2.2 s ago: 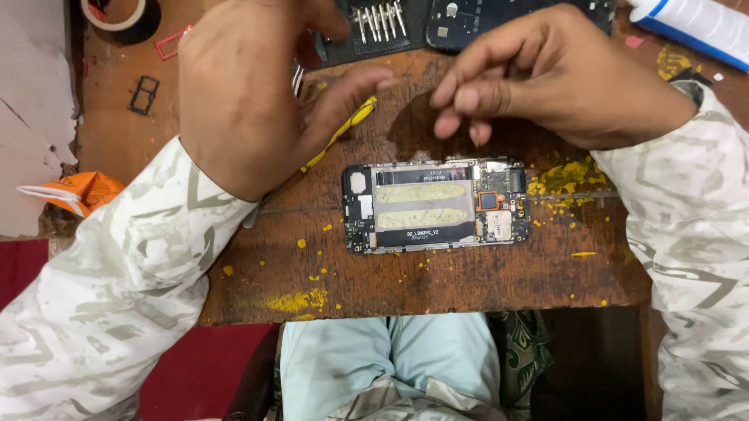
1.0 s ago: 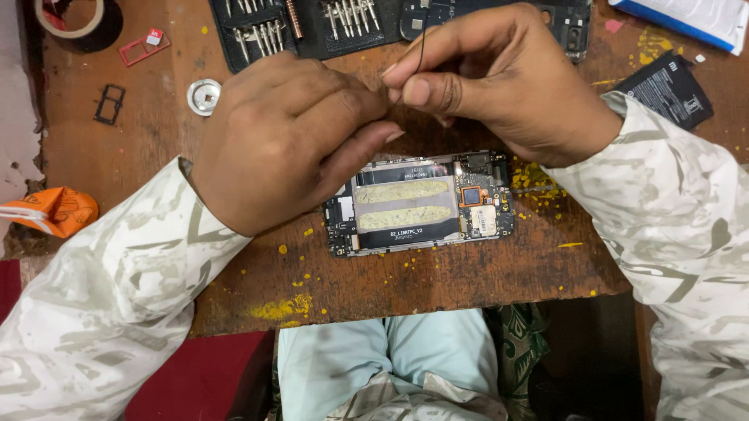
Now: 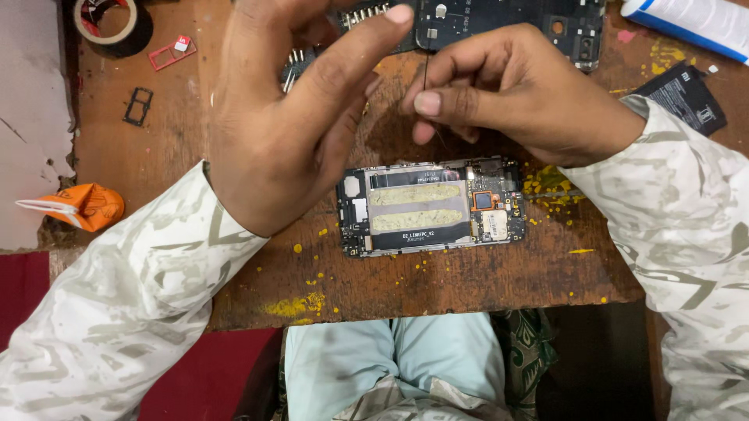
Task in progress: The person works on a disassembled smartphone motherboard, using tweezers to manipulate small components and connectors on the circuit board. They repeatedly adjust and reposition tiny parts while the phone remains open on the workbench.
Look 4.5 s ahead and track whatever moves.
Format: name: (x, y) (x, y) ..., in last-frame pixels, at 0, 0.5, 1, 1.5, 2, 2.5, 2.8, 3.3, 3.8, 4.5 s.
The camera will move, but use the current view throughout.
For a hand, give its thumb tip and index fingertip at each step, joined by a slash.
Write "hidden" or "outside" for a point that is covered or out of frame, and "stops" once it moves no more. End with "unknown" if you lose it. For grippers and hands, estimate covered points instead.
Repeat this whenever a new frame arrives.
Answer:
thin black antenna cable: (426, 82) (425, 91) (446, 63) (441, 38) (442, 41) (415, 68) (416, 138) (418, 241) (428, 249) (442, 270)
left hand: (331, 95)/(378, 35) (316, 65)/outside (334, 78)/outside (381, 131)/(402, 31) (377, 105)/(369, 7) (366, 91)/(373, 67) (349, 116)/(368, 79) (363, 261)/(377, 222) (354, 263)/(365, 230) (419, 319)/(425, 283)
right hand: (427, 104)/(414, 118) (436, 113)/(413, 117) (441, 86)/(434, 82) (459, 52)/(469, 43) (481, 50)/(489, 43) (461, 87)/(471, 77) (485, 122)/(490, 94) (471, 260)/(455, 240) (531, 248)/(545, 190) (509, 247)/(534, 161)

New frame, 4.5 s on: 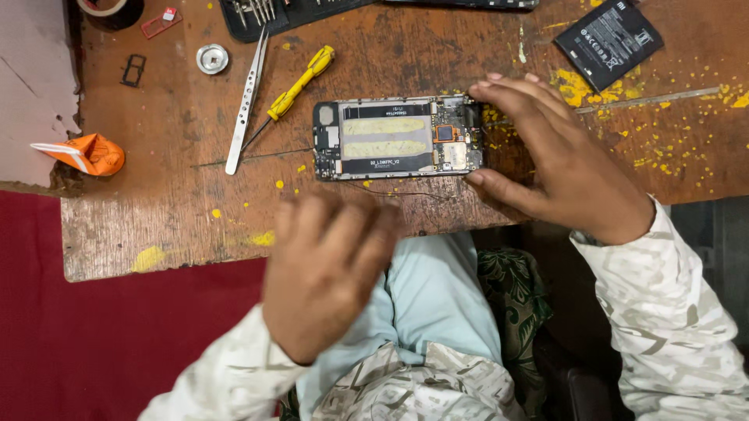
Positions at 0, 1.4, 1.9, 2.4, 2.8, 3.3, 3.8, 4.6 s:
thin black antenna cable: (404, 194) hidden hidden (352, 184) (354, 178) (357, 182) (356, 182) (350, 187)
left hand: (388, 245)/(389, 207) (427, 226)/(429, 201) (418, 233)/(425, 205) (416, 234)/(415, 215) (430, 228)/(428, 208) (452, 238)/(444, 220) (448, 243)/(446, 217) (443, 246)/(449, 212)
right hand: (474, 180)/(481, 89) (473, 190)/(483, 108) (475, 195)/(484, 115) (473, 209)/(480, 135) (475, 215)/(480, 147) (482, 232)/(493, 205) (469, 247)/(474, 226) (471, 239)/(477, 220)

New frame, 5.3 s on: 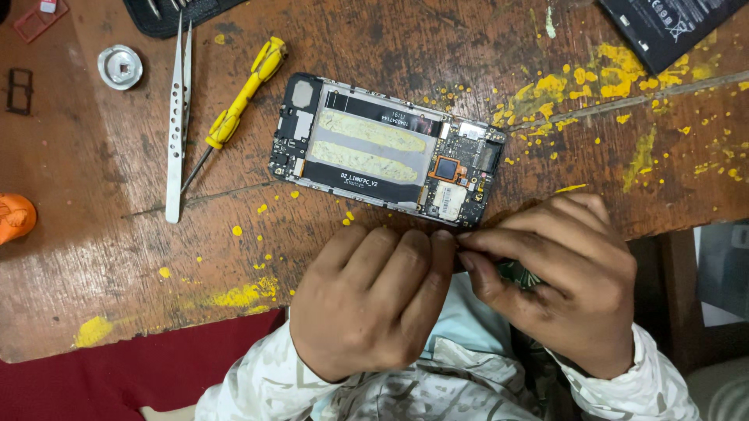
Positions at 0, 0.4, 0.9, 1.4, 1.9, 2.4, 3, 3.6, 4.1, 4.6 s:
thin black antenna cable: hidden hidden hidden (310, 250) (308, 242) (314, 217) hidden hidden hidden hidden
left hand: (430, 282)/(440, 232) (435, 278)/(444, 229) (443, 264)/(446, 231) (439, 281)/(442, 236) (438, 279)/(443, 229) (439, 277)/(444, 226) (440, 271)/(448, 224) (432, 267)/(436, 218) (440, 255)/(440, 212) (440, 252)/(438, 209)
right hand: (466, 254)/(477, 234) (463, 255)/(474, 234) (463, 259)/(474, 238) (470, 256)/(483, 237) (471, 246)/(486, 233) (467, 244)/(483, 233) (471, 239)/(482, 229) (474, 233)/(484, 205) (471, 235)/(478, 209) (473, 238)/(476, 211)

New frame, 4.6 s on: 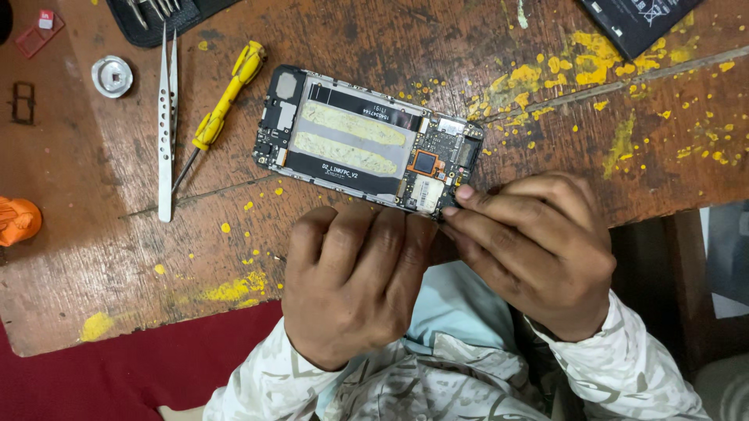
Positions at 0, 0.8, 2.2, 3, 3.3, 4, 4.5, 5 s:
left hand: (421, 244)/(416, 201) (419, 247)/(419, 203) (416, 254)/(418, 209) (412, 253)/(416, 210) (413, 252)/(414, 210) (408, 257)/(408, 212) (413, 257)/(413, 212) (408, 264)/(415, 213)
right hand: (455, 230)/(455, 203) (451, 231)/(453, 202) (451, 230)/(453, 203) (456, 233)/(448, 207) (452, 235)/(448, 207) (457, 237)/(446, 211) stops

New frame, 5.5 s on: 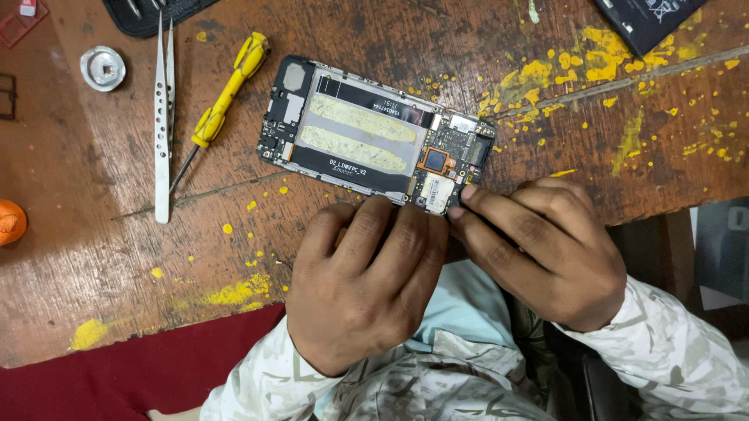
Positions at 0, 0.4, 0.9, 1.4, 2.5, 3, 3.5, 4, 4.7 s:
right hand: (466, 232)/(461, 209) (467, 230)/(466, 202) (463, 229)/(463, 206) (465, 230)/(464, 205) (468, 232)/(462, 208) (484, 241)/(469, 210) (471, 230)/(468, 210) stops

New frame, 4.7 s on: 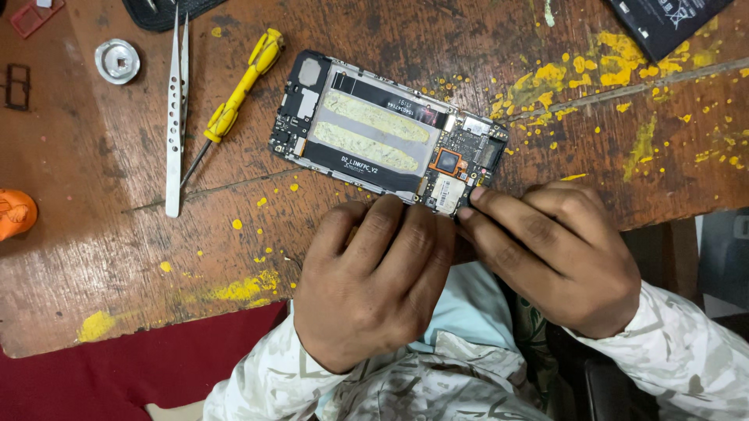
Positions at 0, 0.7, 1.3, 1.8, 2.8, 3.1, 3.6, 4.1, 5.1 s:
left hand: (433, 262)/(441, 212) (433, 260)/(439, 214) (435, 257)/(438, 215) (432, 259)/(439, 215) (439, 254)/(439, 212) (438, 254)/(440, 212) (435, 253)/(438, 212) (439, 248)/(446, 206) (437, 258)/(441, 209)
right hand: (479, 235)/(472, 211) (490, 250)/(481, 219) (476, 234)/(473, 209) (475, 230)/(472, 205) (472, 227)/(480, 202) (470, 228)/(478, 205) (469, 230)/(474, 205) (468, 229)/(472, 204) (475, 229)/(475, 207)

